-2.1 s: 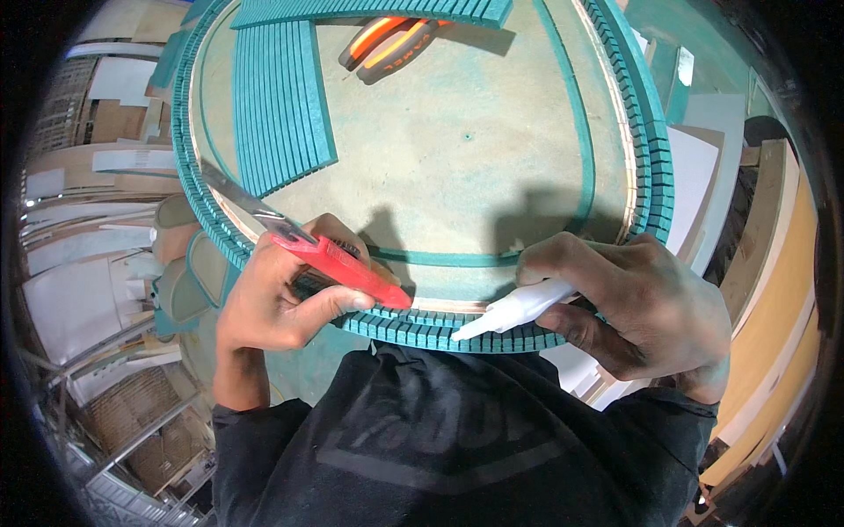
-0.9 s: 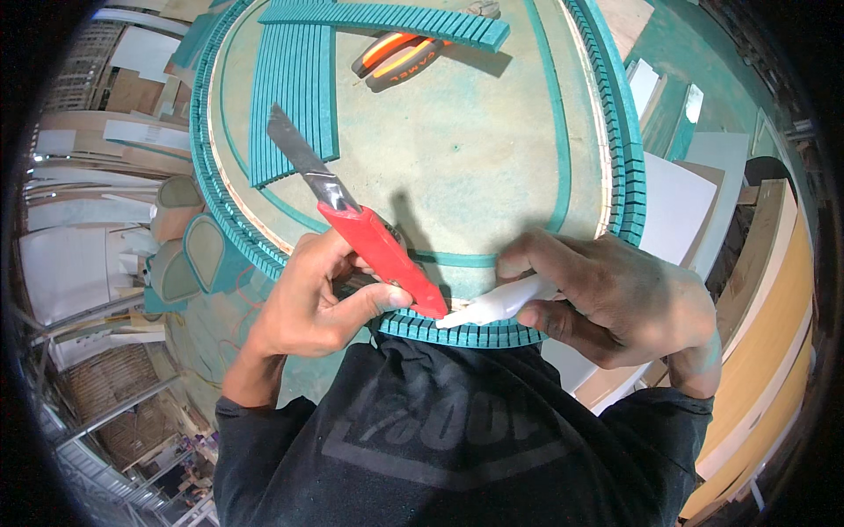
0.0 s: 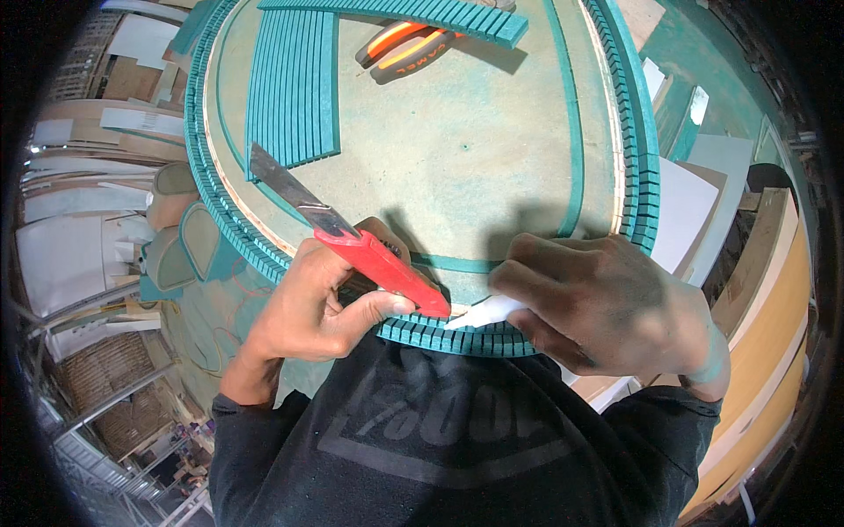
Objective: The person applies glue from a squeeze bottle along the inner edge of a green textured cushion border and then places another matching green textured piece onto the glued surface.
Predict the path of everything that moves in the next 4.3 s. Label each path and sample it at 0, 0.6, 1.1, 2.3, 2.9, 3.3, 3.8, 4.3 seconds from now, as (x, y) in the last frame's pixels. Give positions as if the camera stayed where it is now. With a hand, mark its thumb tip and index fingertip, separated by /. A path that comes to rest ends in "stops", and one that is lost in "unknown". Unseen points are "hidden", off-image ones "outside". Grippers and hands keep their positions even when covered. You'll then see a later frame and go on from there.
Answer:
red utility knife: (356, 248) (360, 246) (353, 252) (406, 231) (378, 268) (373, 271) (373, 276) (274, 208)
white glue squeeze bottle: (491, 311) (513, 305) (519, 313) (564, 330) (558, 318) (559, 299) (583, 283) (634, 224)
left hand: (409, 318)/(399, 287) (409, 316)/(403, 292) (410, 311)/(403, 281) (448, 306)/(446, 276) (440, 322)/(431, 296) (441, 328)/(426, 298) (437, 329)/(425, 301) (319, 224)/(295, 205)
right hand: (524, 312)/(516, 290) (548, 304)/(532, 285) (554, 307)/(533, 289) (576, 351)/(581, 312) (571, 343)/(582, 308) (565, 352)/(575, 296) (596, 330)/(592, 270) (625, 271)/(607, 181)

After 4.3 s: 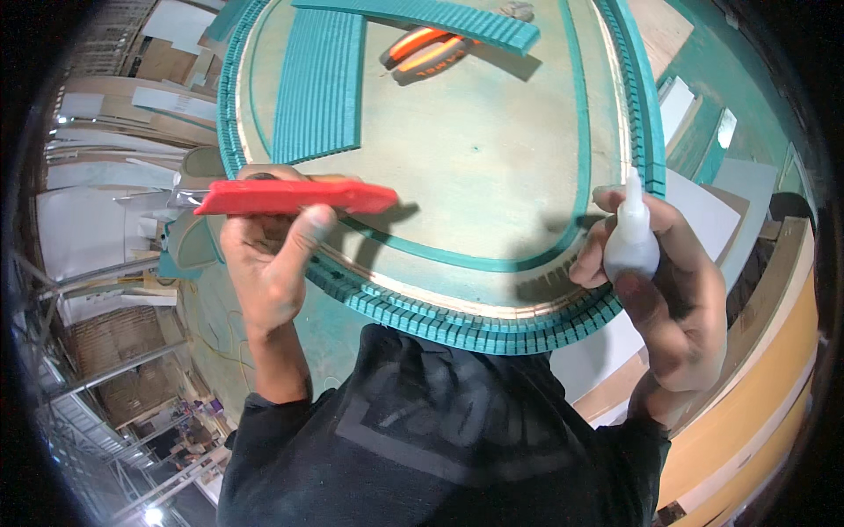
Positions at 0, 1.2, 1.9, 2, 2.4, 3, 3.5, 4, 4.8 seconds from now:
red utility knife: (293, 198) (212, 180) (281, 86) (287, 79) (289, 99) (246, 150) (300, 46) outside outside
white glue squeeze bottle: (632, 237) (683, 52) (741, 89) (761, 108) (765, 146) (707, 139) outside outside outside
large teal oval furniture frame with ribbed border: (446, 134) (391, 84) (442, 55) (452, 49) (449, 56) (406, 71) (396, 74) (396, 74) (376, 76)
left hand: (333, 216)/(313, 196) (195, 182)/(213, 154) (226, 140)/(246, 114) (222, 150)/(245, 124) (227, 151)/(244, 133) (235, 151)/(255, 136) (280, 48)/(279, 66) (241, 98)/(217, 89) (276, 138)/(247, 105)
right hand: (616, 282)/(610, 194) (702, 74)/(690, 54) (767, 108)/(761, 80) unknown

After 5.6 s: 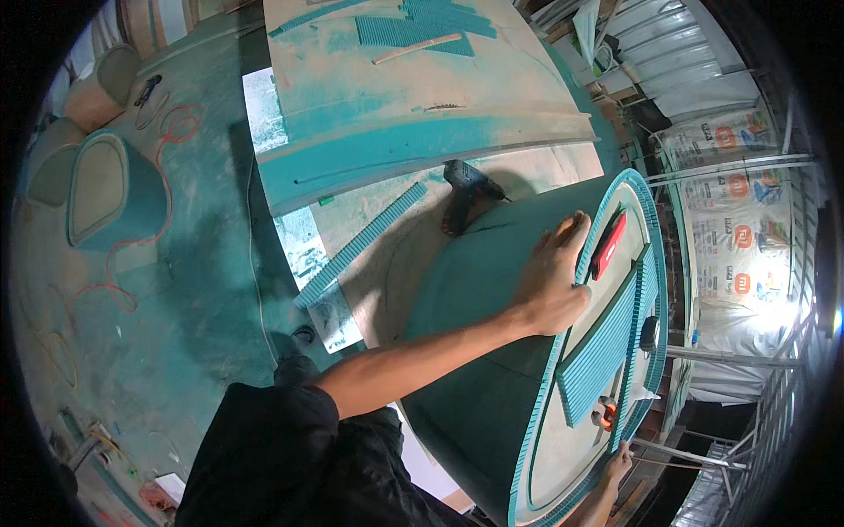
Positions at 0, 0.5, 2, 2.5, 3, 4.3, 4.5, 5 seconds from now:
large teal oval furniture frame with ribbed border: (567, 345) (560, 347) (570, 356) (557, 349) (570, 352) (543, 344) (540, 348) (546, 355)
black and red cordless drill: (464, 188) (465, 190) (357, 93) stops
left hand: (576, 282)/(579, 213) (524, 210)/(526, 203) (540, 381)/(537, 303) (536, 214)/(557, 164) (479, 402)/(484, 334) (529, 263)/(537, 210) (498, 276)/(490, 248) (484, 278)/(477, 249)
right hand: (630, 441)/(618, 450) (627, 442)/(613, 454) (617, 429)/(605, 435) (596, 431)/(582, 441) (649, 386)/(643, 384) (599, 458)/(588, 466) (601, 457)/(588, 465) (603, 457)/(590, 460)

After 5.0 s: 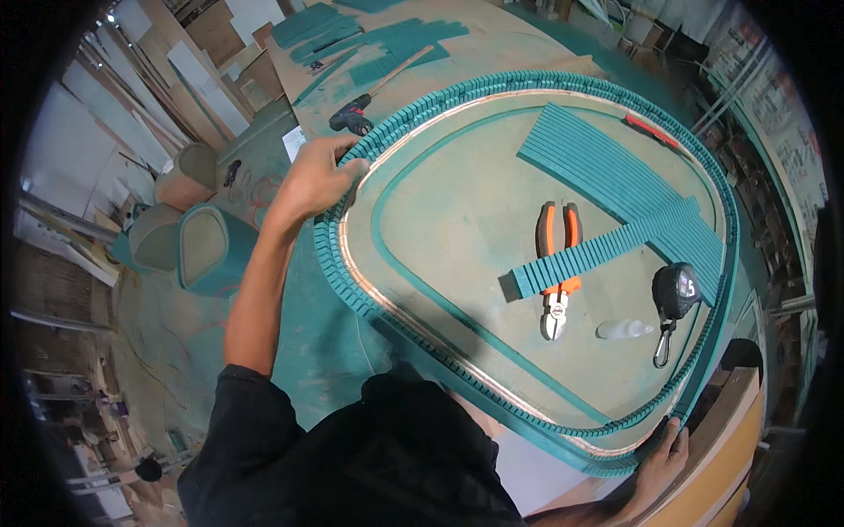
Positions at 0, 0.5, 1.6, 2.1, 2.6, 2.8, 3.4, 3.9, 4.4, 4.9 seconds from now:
white glue squeeze bottle: (622, 329) (622, 329) (628, 314) (428, 187) (388, 183) (384, 182) (382, 203) (366, 208) (369, 216) (358, 188)
large teal oval furniture frame with ribbed border: (530, 257) (535, 261) (518, 252) (507, 241) stops
left hand: (365, 164)/(366, 152) (339, 190)/(340, 183) (344, 221)/(344, 211) (340, 214)/(326, 204) (344, 220)/(334, 222) (346, 221)/(333, 219) (343, 244)/(329, 246) (342, 240)/(329, 240) (343, 238)/(325, 225) (345, 235)/(327, 233)
right hand: (677, 419)/(665, 429) (677, 417)/(662, 424) (604, 328)/(618, 301) (439, 212)/(442, 192) (416, 198)/(413, 188) (408, 195)/(410, 186) (410, 219)/(404, 207) (395, 218)/(398, 211) (402, 221)/(403, 213) (348, 206)/(353, 210)

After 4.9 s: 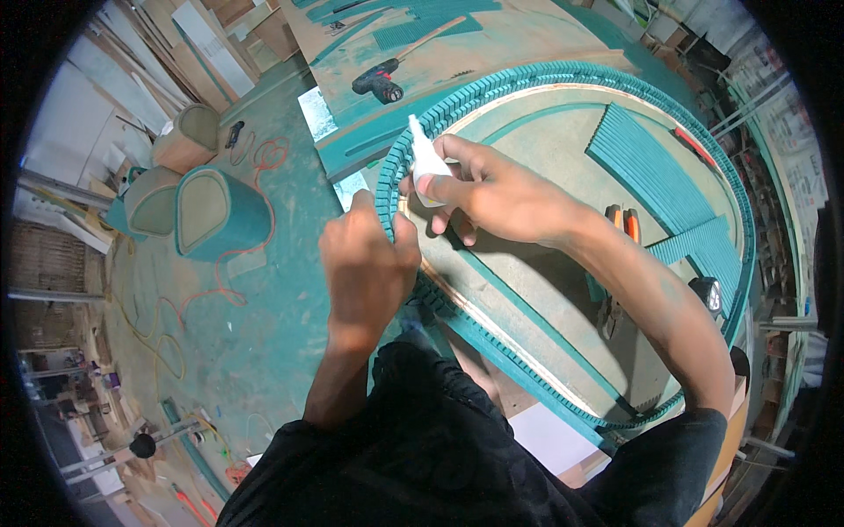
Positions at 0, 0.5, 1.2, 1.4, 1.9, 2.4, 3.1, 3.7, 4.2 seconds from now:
white glue squeeze bottle: (429, 166) (433, 181) (488, 224) (480, 232) (459, 261) (436, 247) (436, 257) (444, 259) (458, 261)
left hand: (402, 216)/(380, 212) (401, 219)/(381, 210) (393, 200)/(364, 203) (396, 202)/(370, 205) (368, 235)/(410, 213) (382, 247)/(394, 222) (357, 238)/(397, 224) (356, 244)/(385, 226) (353, 238)/(379, 229)
right hand: (418, 185)/(415, 189) (425, 187)/(417, 192) (496, 245)/(497, 228) (491, 251)/(490, 236) (483, 284)/(479, 266) (451, 272)/(458, 259) (460, 282)/(471, 269) (459, 282)/(481, 270) (487, 282)/(485, 265)

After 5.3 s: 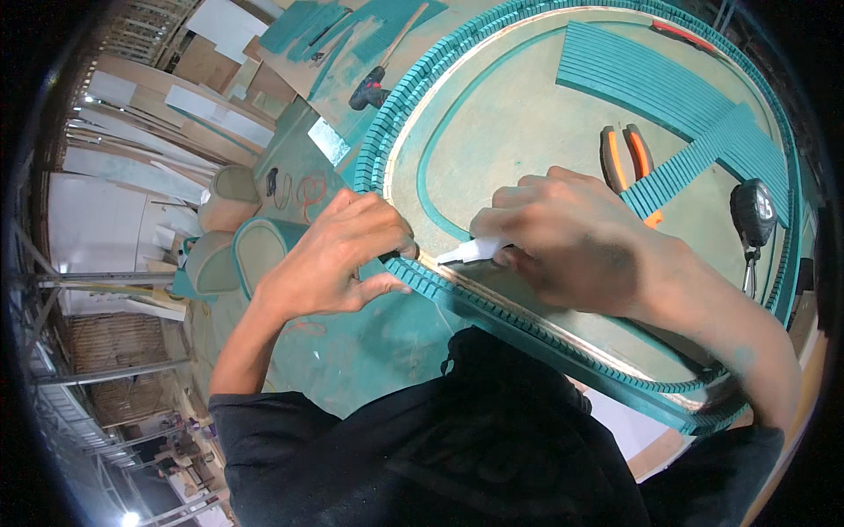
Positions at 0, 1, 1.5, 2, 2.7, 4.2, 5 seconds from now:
white glue squeeze bottle: (475, 250) (433, 262) (450, 258) (433, 257) (438, 249) (482, 294) (495, 299)
left hand: (402, 295)/(407, 250) (397, 289)/(406, 253) (393, 290)/(402, 255) (397, 293)/(404, 252) (396, 295)/(405, 252) (446, 327)/(453, 280) (446, 324)/(460, 282)
right hand: (521, 253)/(504, 242) (478, 269)/(465, 242) (490, 261)/(474, 238) (474, 258)/(462, 233) (485, 252)/(466, 228) (533, 300)/(534, 285) (530, 298)/(541, 283)

